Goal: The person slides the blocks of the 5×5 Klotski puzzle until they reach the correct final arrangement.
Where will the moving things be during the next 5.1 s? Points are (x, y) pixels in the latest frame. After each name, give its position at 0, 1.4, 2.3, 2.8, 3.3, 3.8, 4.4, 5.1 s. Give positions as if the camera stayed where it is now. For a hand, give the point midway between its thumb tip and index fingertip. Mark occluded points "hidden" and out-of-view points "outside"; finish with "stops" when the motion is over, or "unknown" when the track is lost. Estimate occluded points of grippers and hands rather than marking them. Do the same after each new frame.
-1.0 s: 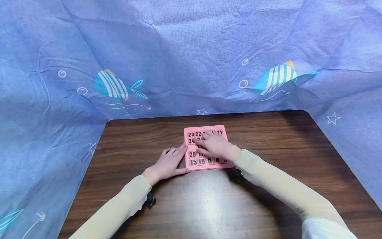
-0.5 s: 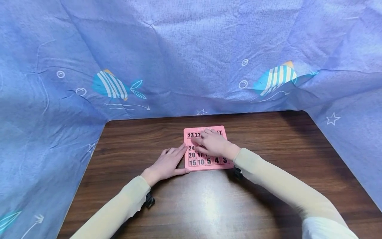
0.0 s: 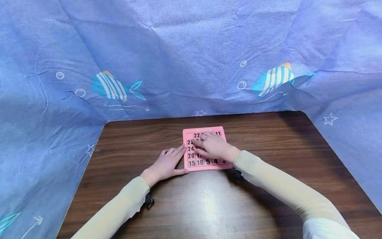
pink number 2 tile: hidden (223, 153) (223, 153) (223, 153) (223, 153) (223, 153) (222, 151) (221, 145)
right hand: (194, 146) (204, 140) (219, 139) (219, 142) (220, 141) (221, 146) (225, 158) (228, 163)

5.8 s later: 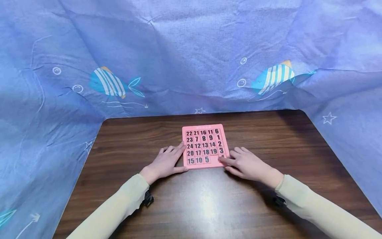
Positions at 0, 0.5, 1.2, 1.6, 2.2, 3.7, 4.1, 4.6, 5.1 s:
pink number 5 tile: (207, 159) (215, 159) stops
pink number 10 tile: (199, 160) (199, 160) (207, 159) hidden hidden (207, 160) stops
pink number 15 tile: (191, 161) (191, 161) (191, 161) (191, 161) (199, 160) stops
right hand: (222, 165) (218, 165) (210, 167) (194, 169) (196, 155) (206, 138) (196, 140) (219, 136) (218, 140)

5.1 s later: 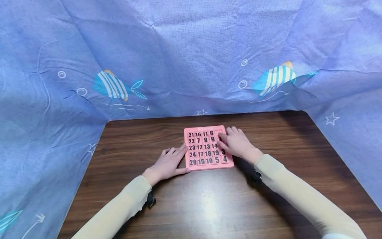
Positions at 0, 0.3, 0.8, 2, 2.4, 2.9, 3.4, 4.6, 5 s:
pink number 4 tile: (225, 159) (225, 159) (225, 159) (225, 159) (223, 153) stops
pink number 10 tile: (209, 161) (209, 161) (209, 161) (209, 161) (209, 161) (213, 160) (217, 160) hidden hidden
pink number 15 tile: (201, 161) (201, 161) (201, 161) (201, 161) (201, 161) (202, 161) (209, 161) stops
right hand: (219, 141) (220, 142) (223, 150) (225, 160) (228, 163) (204, 168) (212, 167) (194, 152) (194, 153)

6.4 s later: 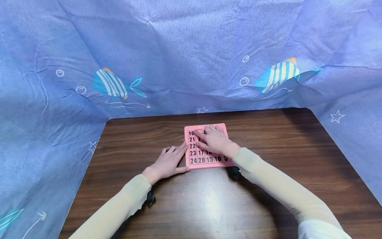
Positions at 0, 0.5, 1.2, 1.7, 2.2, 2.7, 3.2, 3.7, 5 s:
pink number 1 tile: (219, 131) (219, 131) (210, 132) stops
pink number 5 tile: (226, 159) (226, 159) (226, 159) (226, 159) (226, 159) (226, 159) (224, 154) (224, 150) (224, 150)
right hand: (196, 138) (219, 137) (219, 142) (221, 139) (226, 153) (225, 154) (229, 163) (218, 163) (202, 168)

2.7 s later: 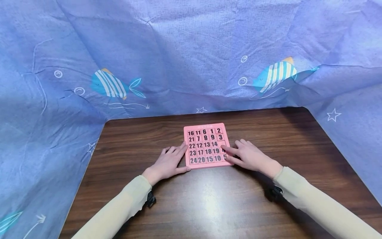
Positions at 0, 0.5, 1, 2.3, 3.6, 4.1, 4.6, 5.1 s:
pink number 24 tile: (193, 161) (193, 161) (193, 161) (201, 160) stops
pink number 4 tile: (223, 149) (222, 146) (220, 138) stops
pink number 5 tile: (225, 157) (224, 153) (223, 150) stops
pink number 10 tile: (217, 159) (217, 159) (217, 158) hidden (226, 154) stops
pink number 20 tile: (201, 160) (201, 160) (201, 160) (208, 158) stops
right hand: (225, 154) (229, 162) (218, 163) (202, 168) (192, 140) (198, 140) (197, 140) (219, 137)

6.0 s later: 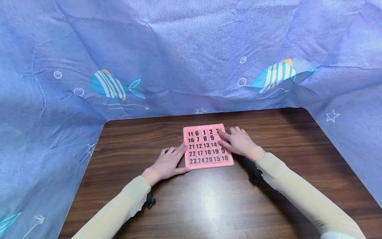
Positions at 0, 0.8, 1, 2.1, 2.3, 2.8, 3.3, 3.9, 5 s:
pink number 24 tile: (201, 161) (201, 161) (201, 161) (204, 160) (209, 160) hidden hidden hidden (209, 159)
pink number 23 tile: (193, 161) (193, 161) (193, 161) (193, 161) (193, 161) (193, 161) (201, 161) stops
pink number 5 tile: (223, 151) (221, 144) (221, 143) (221, 143) (221, 143) (221, 143) hidden hidden hidden
pink number 20 tile: (208, 160) (208, 160) (208, 160) (211, 159) (217, 159) hidden hidden hidden (217, 159)
right hand: (219, 138) (224, 152) (225, 159) (206, 167) (212, 165) (193, 167) (194, 154) (193, 154) (193, 140)

